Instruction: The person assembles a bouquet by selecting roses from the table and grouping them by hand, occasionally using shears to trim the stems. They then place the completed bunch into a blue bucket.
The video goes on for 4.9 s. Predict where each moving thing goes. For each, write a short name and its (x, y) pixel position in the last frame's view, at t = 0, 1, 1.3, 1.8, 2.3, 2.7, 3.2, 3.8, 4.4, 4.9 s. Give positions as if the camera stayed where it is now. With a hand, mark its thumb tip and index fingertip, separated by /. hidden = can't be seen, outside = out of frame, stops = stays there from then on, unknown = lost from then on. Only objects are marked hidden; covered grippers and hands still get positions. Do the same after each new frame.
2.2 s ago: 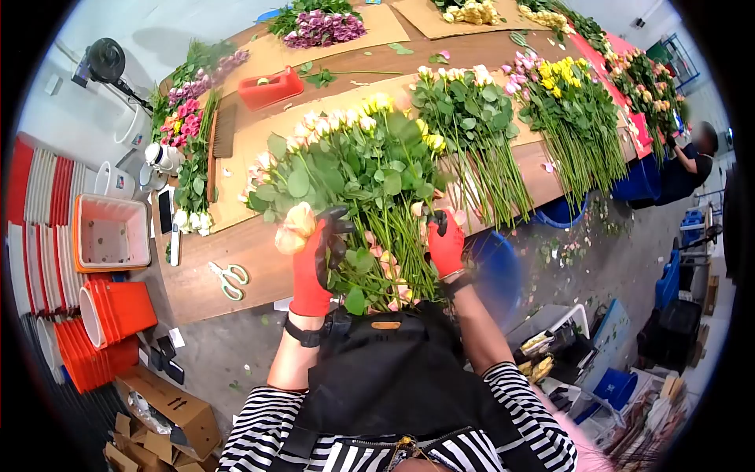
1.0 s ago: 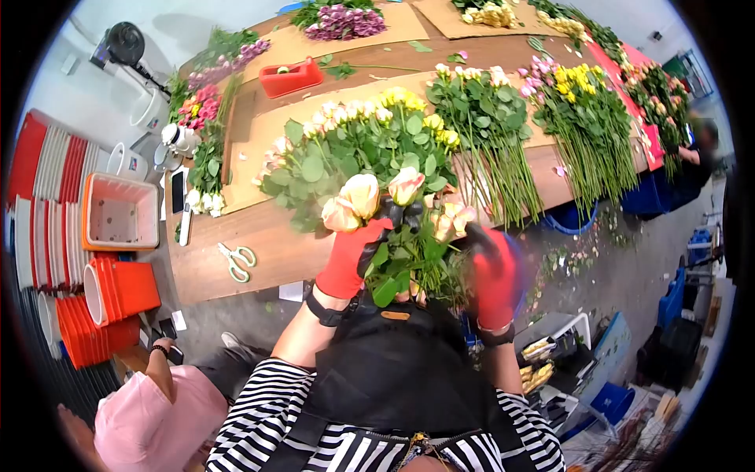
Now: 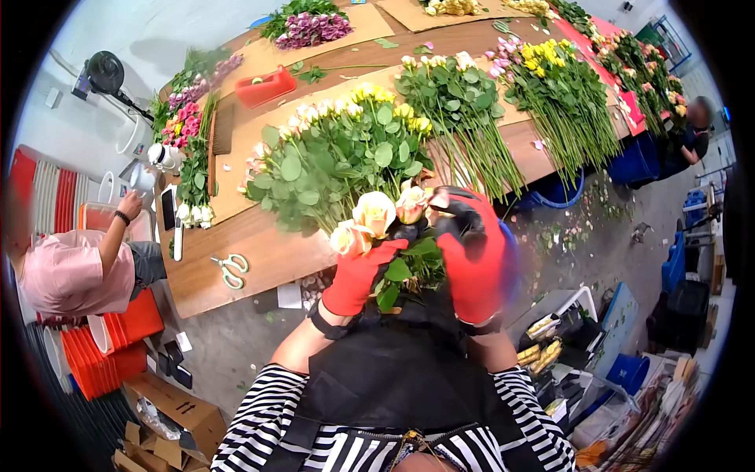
bunch of peach roses: (382, 229) (398, 235) (398, 236) (407, 233) (409, 241) (410, 241) (323, 241) (313, 204) (361, 213) (391, 232)
left hand: (387, 252)/(390, 237) (402, 250)/(403, 232) (406, 255)/(407, 237) (408, 261)/(422, 258) (416, 263)/(418, 246) (415, 268)/(415, 250) (315, 227)/(337, 215) (314, 194)/(324, 177) (375, 244)/(373, 226) (397, 263)/(404, 245)
right hand: (436, 230)/(448, 202) (448, 239)/(459, 213) (449, 235)/(444, 220) (451, 248)/(468, 223) (470, 241)/(476, 218) (475, 228)/(464, 227) (408, 218)/(421, 203) (446, 252)/(449, 239) (457, 238)/(460, 214) (445, 219)/(439, 204)

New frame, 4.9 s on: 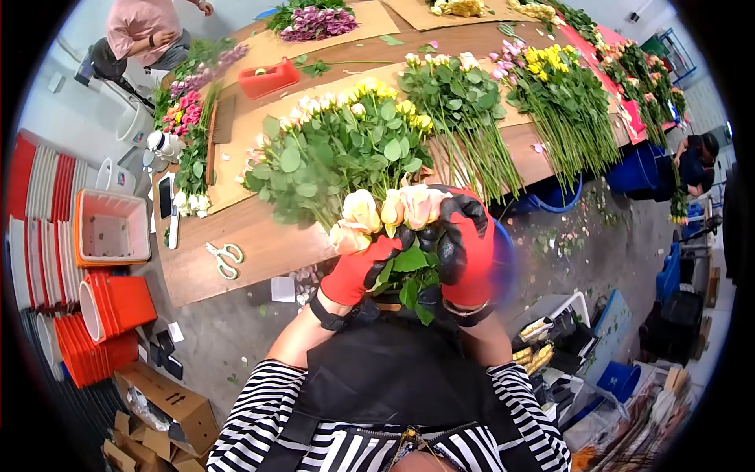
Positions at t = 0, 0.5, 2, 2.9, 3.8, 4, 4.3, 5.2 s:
bunch of peach roses: (389, 224) (397, 222) (404, 220) (351, 225) (318, 200) (333, 203) (351, 216) (324, 227)
small cream rose with leafy stem: hidden hidden hidden hidden (376, 161) (369, 178) (453, 149) hidden
left hand: (393, 257)/(401, 239) (405, 267)/(418, 247) (418, 272)/(424, 251) (350, 250)/(352, 231) (337, 201)/(327, 168) (330, 191)/(332, 163) (346, 202)/(347, 176) (332, 223)/(325, 191)
right hand: (444, 213)/(438, 198) (447, 240)/(463, 211) (473, 229)/(479, 208) (460, 249)/(461, 234) (432, 241)/(437, 226) (439, 259)/(445, 243) (469, 239)/(469, 224) (444, 236)/(453, 221)

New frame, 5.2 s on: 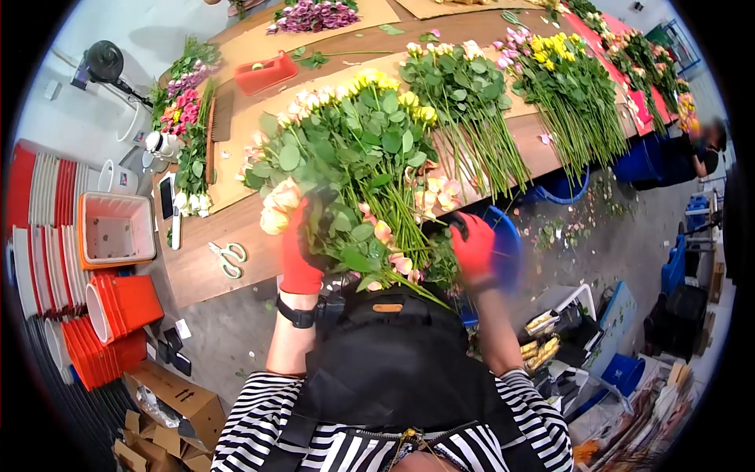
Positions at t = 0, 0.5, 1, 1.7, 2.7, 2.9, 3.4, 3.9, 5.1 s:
bunch of peach roses: (324, 230) (309, 232) (322, 186) (378, 227) (392, 231) (392, 225) (402, 230) (368, 193) (462, 97)
left hand: (333, 226)/(324, 193) (318, 228)/(309, 199) (331, 195)/(323, 163) (382, 259)/(387, 241) (403, 262)/(413, 250) (406, 269)/(412, 259) (411, 276)/(419, 260) (367, 198)/(376, 164) (315, 217)/(319, 198)
right hand: (450, 233)/(459, 217) (423, 200)/(429, 187) (446, 262)/(452, 250) (426, 248)/(432, 199) (443, 234)/(454, 215) (483, 221)/(465, 213) (471, 224)/(467, 209) (420, 300)/(434, 236) (460, 164)/(473, 144)

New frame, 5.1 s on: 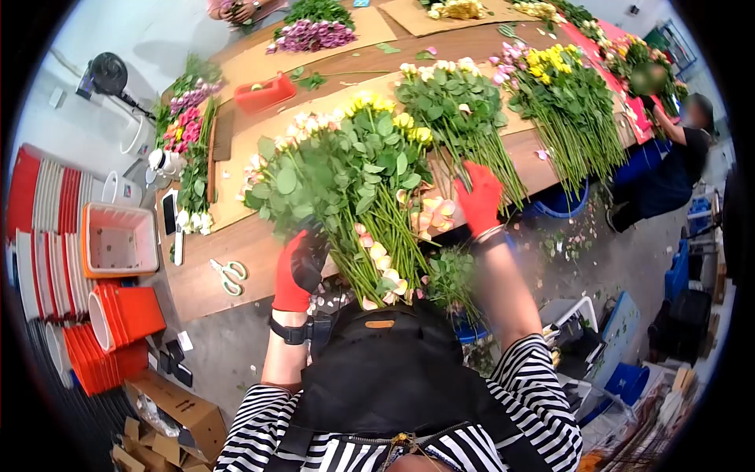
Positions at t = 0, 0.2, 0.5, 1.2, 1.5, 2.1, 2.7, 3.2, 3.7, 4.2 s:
single peach rose: hidden hidden (403, 210) (352, 184) (364, 208) (404, 239) (418, 251) (418, 249) (406, 242) (413, 248)
left hand: (309, 241)/(314, 223) (303, 247)/(307, 231) (308, 246)/(312, 230) (344, 221)/(349, 201) (367, 244)/(368, 220) (404, 273)/(401, 247) (413, 276)/(402, 254) (419, 271)/(397, 247) (412, 270)/(394, 247) (411, 272)/(394, 250)
right hand: (453, 186)/(465, 166) (393, 220)/(401, 205) (400, 212)/(408, 203) (434, 291)/(438, 279) (438, 281)/(449, 260) (444, 247)/(434, 236) (427, 279)/(445, 258) (427, 279)/(444, 258) (452, 268)/(463, 247) (434, 267)/(444, 251)

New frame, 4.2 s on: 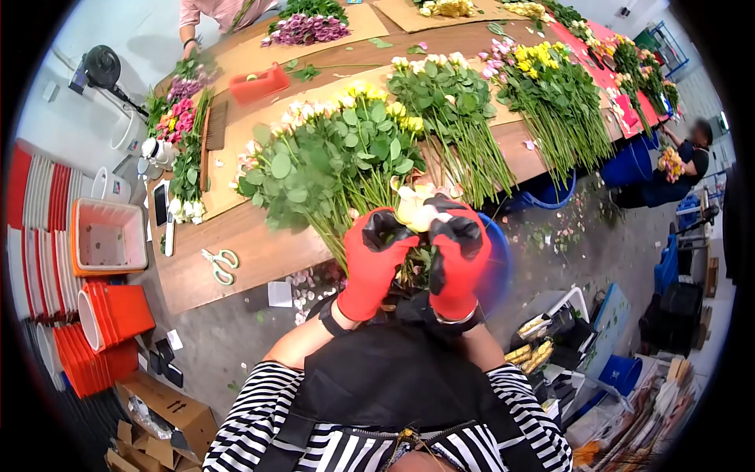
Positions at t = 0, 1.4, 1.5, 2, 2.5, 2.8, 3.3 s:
pale green-handled shears: (221, 263) (221, 263) (221, 263) (221, 263) (222, 258) (219, 240) (217, 123)
single peach rose: (414, 214) (291, 202) (298, 204) (281, 225) (236, 285) (228, 269) (221, 159)
pink rose with leafy stem: hidden hidden (388, 184) (358, 171) (386, 170) (393, 163) (414, 150)
left hand: (411, 239)/(394, 218) (297, 178)/(311, 168) (304, 178)/(316, 170) (278, 210)/(279, 205) (226, 266)/(214, 273) (211, 250)/(211, 250) (213, 133)/(218, 134)
right hand: (436, 229)/(444, 214) (410, 198)/(401, 199) (413, 198)/(397, 199) (408, 223)/(396, 214) (419, 223)/(416, 214) (425, 220)/(422, 210) (438, 220)/(436, 220)

